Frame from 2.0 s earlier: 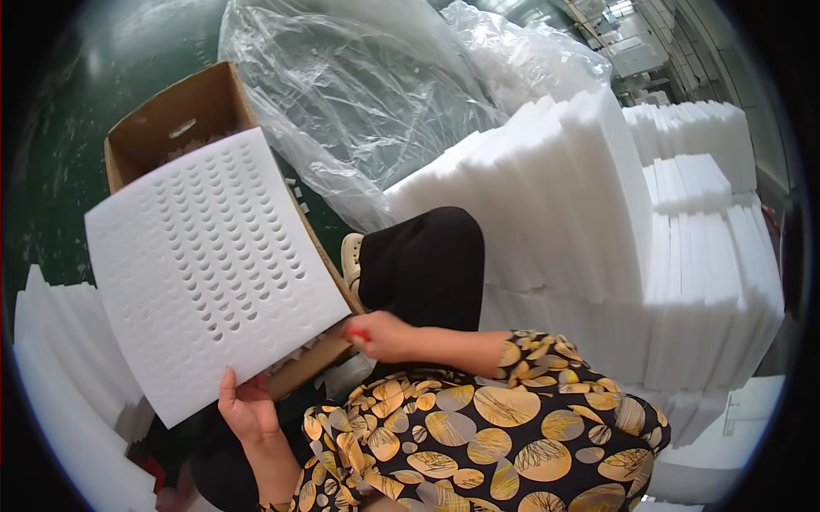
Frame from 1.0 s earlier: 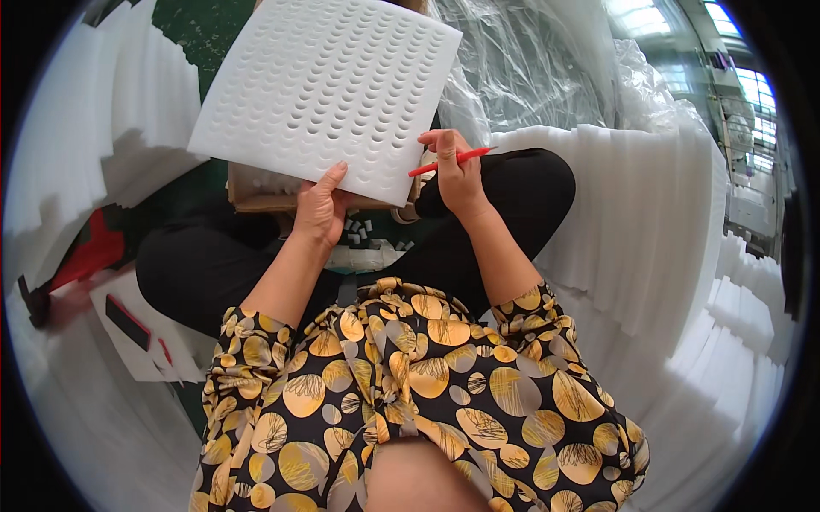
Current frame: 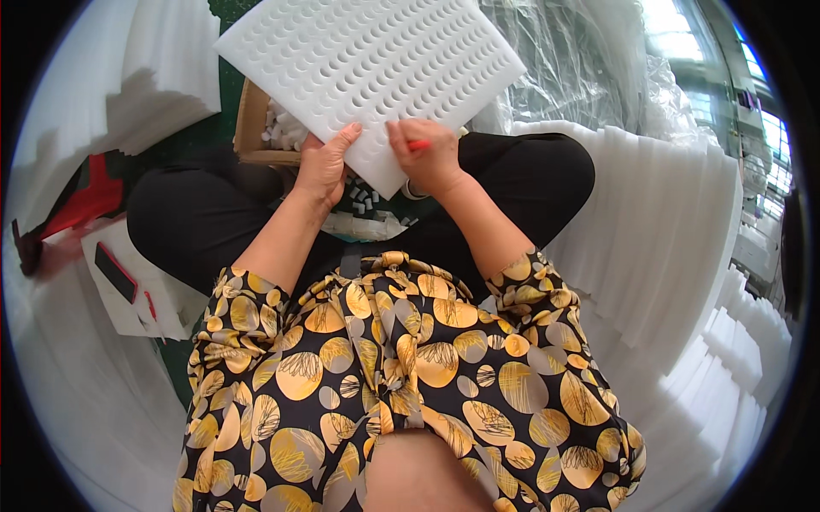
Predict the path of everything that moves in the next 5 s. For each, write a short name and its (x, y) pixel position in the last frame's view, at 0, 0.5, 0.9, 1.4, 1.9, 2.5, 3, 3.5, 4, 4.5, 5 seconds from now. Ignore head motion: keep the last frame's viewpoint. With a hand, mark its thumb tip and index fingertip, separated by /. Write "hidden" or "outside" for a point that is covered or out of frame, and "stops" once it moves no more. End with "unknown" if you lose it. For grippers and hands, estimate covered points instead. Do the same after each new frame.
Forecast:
white perforated foam sheet: (372, 64) (372, 62) (381, 61) (393, 69) (394, 72) (395, 67) (402, 69) (403, 66) (407, 58) (408, 61) (411, 66)
red pen: (418, 146) (413, 134) (394, 125) (408, 105) (381, 122) (404, 81) (407, 79) (418, 64) (382, 75) (364, 70) (353, 70)
left hand: (359, 130)/(354, 112) (362, 130)/(356, 111) (366, 133)/(360, 112) (372, 140)/(357, 109) (373, 139)/(354, 105) (374, 140)/(355, 104) (377, 138)/(356, 101) (373, 133)/(355, 101) (363, 116)/(334, 77) (363, 118)/(335, 76) (365, 113)/(337, 70)
right hand: (401, 123)/(410, 144) (388, 114)/(397, 129) (378, 99)/(391, 121) (385, 80)/(389, 110) (368, 90)/(380, 115) (374, 65)/(378, 91) (364, 69)/(362, 93) (397, 41)/(386, 71) (360, 40)/(364, 69) (352, 46)/(354, 71) (340, 48)/(348, 70)

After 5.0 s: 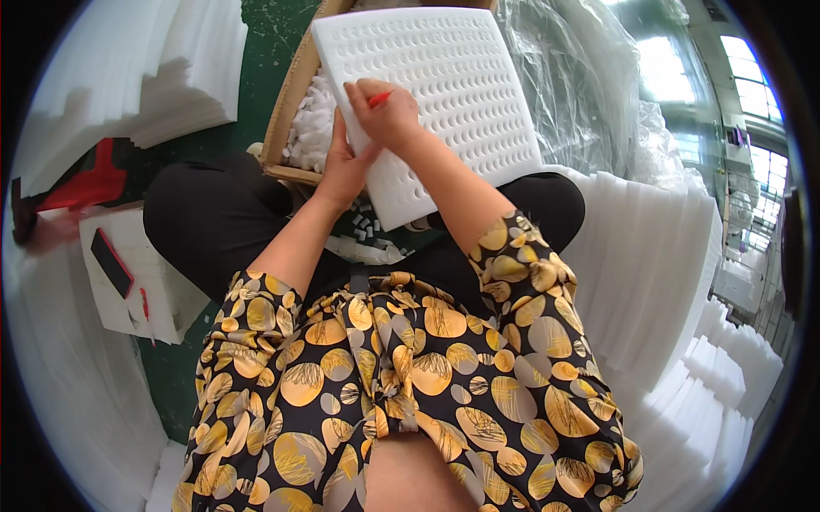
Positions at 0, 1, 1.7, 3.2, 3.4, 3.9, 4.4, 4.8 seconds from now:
white perforated foam sheet: (427, 102) (425, 95) (424, 95) (426, 85) (432, 79) stops
red pen: (377, 100) (424, 137) (431, 130) (452, 149) (453, 148) (425, 146) stops
left hand: (381, 141)/(360, 98) (365, 130)/(372, 121) (363, 128)/(373, 123) (362, 116)/(364, 110) (374, 126)/(373, 125) stops
right hand: (368, 78)/(371, 99) (405, 115)/(398, 137) (408, 109)/(399, 131) (443, 123)/(428, 144) (450, 124)/(433, 145) (413, 126)/(411, 146) stops

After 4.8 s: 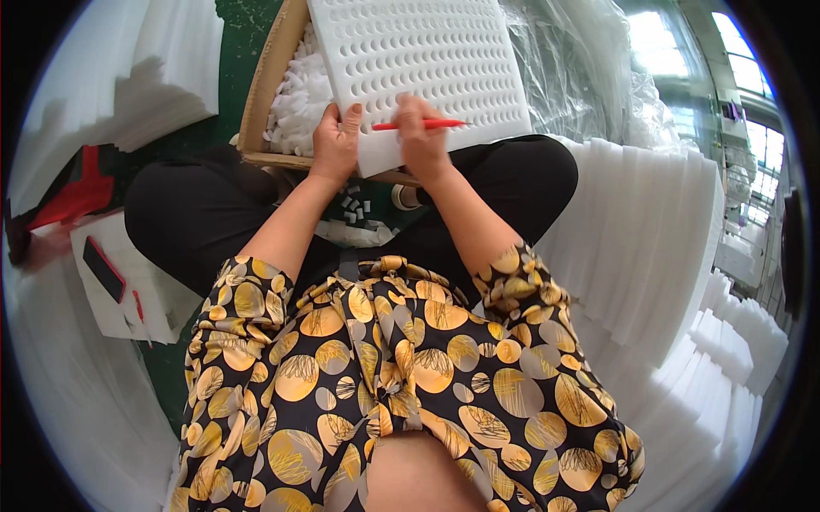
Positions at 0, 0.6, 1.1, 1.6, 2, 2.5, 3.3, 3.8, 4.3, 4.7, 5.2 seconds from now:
white perforated foam sheet: (419, 59) (417, 61) (419, 63) (411, 49) (418, 32) (424, 17) (398, 13) (316, 30) (320, 52) (393, 24) (382, 48)
red pen: (419, 124) (419, 137) (428, 139) (452, 153) (437, 165) (441, 162) (520, 120) (494, 156) (491, 156) (536, 112) (499, 97)
left hand: (361, 107)/(361, 109) (364, 110)/(363, 109) (363, 110)/(360, 110) (354, 104)/(357, 101) (355, 108)/(363, 100) (343, 107)/(373, 95) (271, 66)/(274, 67) (155, 119)/(189, 81) (188, 99)/(231, 54) (248, 60)/(276, 53) (308, 115)/(310, 99)
right hand: (404, 98)/(398, 123) (404, 117)/(406, 140) (403, 121)/(405, 144) (425, 130)/(418, 154) (431, 140)/(417, 135) (436, 137)/(425, 126) (500, 108)/(491, 91) (463, 142)/(449, 118) (460, 145)/(444, 125) (511, 100)/(497, 89) (495, 68)/(467, 75)

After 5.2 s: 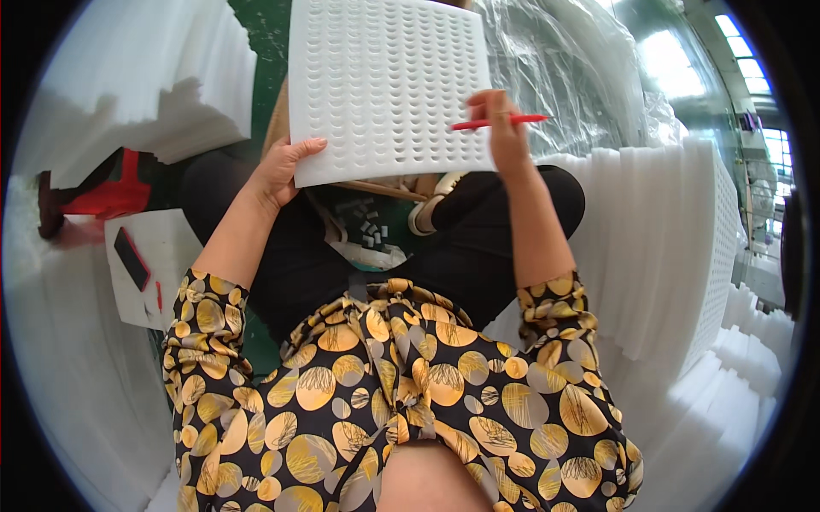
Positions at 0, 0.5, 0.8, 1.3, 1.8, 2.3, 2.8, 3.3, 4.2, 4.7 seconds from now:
white perforated foam sheet: (391, 84) (411, 101) (411, 100) (412, 93) (413, 96) (414, 98) (413, 97) (413, 96) stops
red pen: (498, 122) (438, 167) (460, 153) (425, 152) (415, 145) (436, 150) (415, 178) (399, 171) (431, 135) (415, 133)
left hand: (326, 147)/(329, 134) (344, 154)/(347, 149) (350, 155)/(352, 152) (354, 157)/(354, 151) unknown
right hand: (491, 94)/(468, 104) (418, 137)/(418, 166) (438, 133)/(436, 156) (423, 125)/(419, 148) (397, 128)/(406, 150) (392, 139)/(401, 158) (402, 145)/(409, 166) (379, 150)/(387, 168) (407, 115)/(402, 141) (389, 115)/(387, 141)

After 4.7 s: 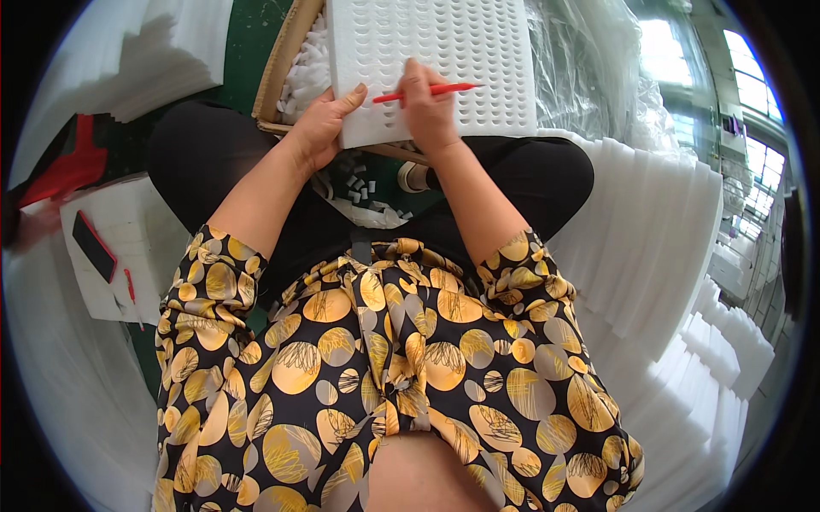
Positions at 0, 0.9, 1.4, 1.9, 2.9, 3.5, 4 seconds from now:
red pen: (427, 91) (417, 112) (390, 137) (480, 91) (458, 91) (450, 83) (413, 89)
left hand: (362, 88)/(369, 90) (358, 78)/(373, 88) (359, 78)/(374, 91) (367, 87)/(364, 87) (372, 102)/(370, 91) (373, 105)/(367, 82) (378, 107)/(370, 79)
right hand: (401, 68)/(394, 95) (395, 84)/(394, 110) (371, 105)/(378, 119) (473, 65)/(457, 86) (450, 62)/(442, 86) (432, 57)/(426, 84) (393, 63)/(395, 86)

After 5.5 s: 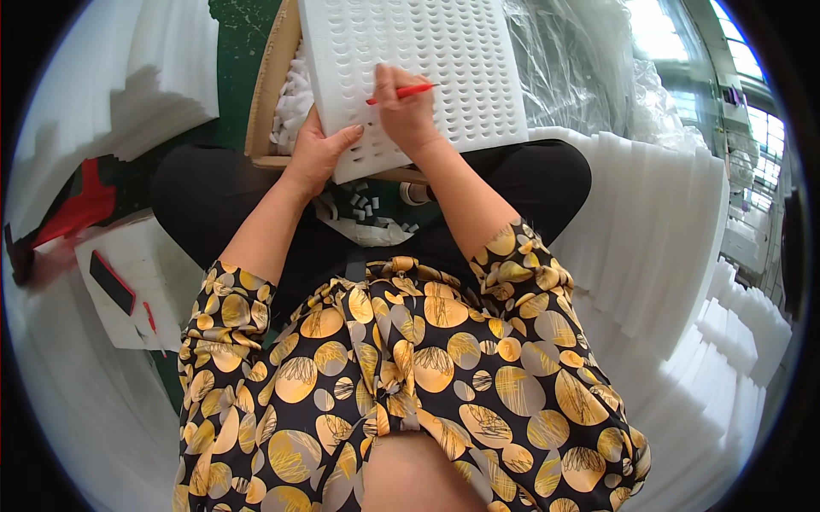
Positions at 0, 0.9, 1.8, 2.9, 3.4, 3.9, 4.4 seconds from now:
red pen: (401, 93) (436, 85) (408, 91) (411, 93) (393, 89) (425, 80) (428, 76)
left hand: (359, 134)/(351, 104) (354, 118)/(353, 102) (352, 123)/(349, 103) (353, 124)/(352, 108) (357, 123)/(350, 96) (344, 122)/(342, 104) (353, 119)/(351, 101)
right hand: (385, 72)/(385, 100) (429, 63)/(422, 90) (377, 70)/(381, 99) (414, 61)/(409, 88) (373, 69)/(381, 96) (409, 52)/(399, 79) (410, 59)/(417, 82)

